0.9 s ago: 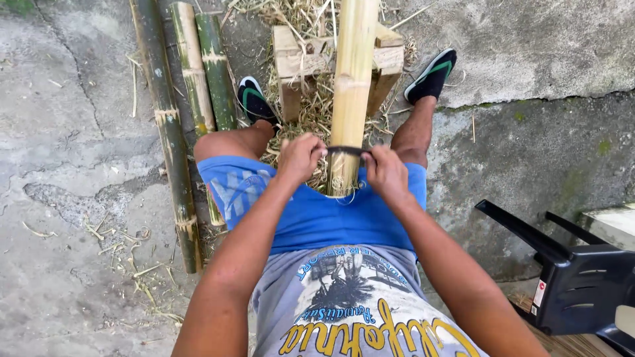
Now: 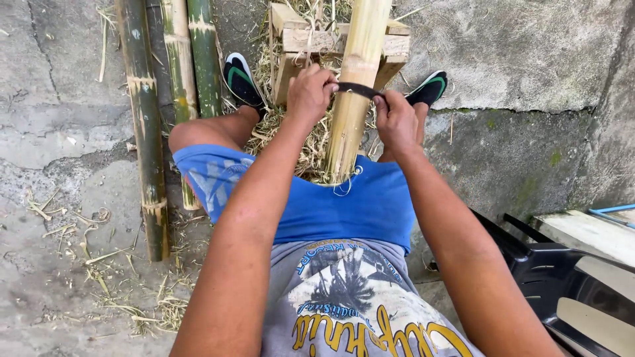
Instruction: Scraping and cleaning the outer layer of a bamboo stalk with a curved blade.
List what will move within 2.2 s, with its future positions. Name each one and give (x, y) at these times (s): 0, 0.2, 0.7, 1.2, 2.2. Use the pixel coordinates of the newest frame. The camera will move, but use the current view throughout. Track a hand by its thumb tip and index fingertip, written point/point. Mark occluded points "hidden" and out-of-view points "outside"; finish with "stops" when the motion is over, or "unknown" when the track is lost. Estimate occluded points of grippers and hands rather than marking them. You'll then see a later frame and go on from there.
curved dark metal blade: (358, 88) (349, 125) (342, 163) (362, 103) (369, 91)
left hand: (337, 86)/(333, 89) (328, 123)/(324, 127) (317, 166)/(318, 167) (340, 102)/(336, 103) (350, 88)/(343, 88)
right hand: (376, 96)/(385, 103) (369, 132)/(376, 139) (364, 168)/(370, 171) (381, 109)/(386, 112) (387, 99)/(392, 104)

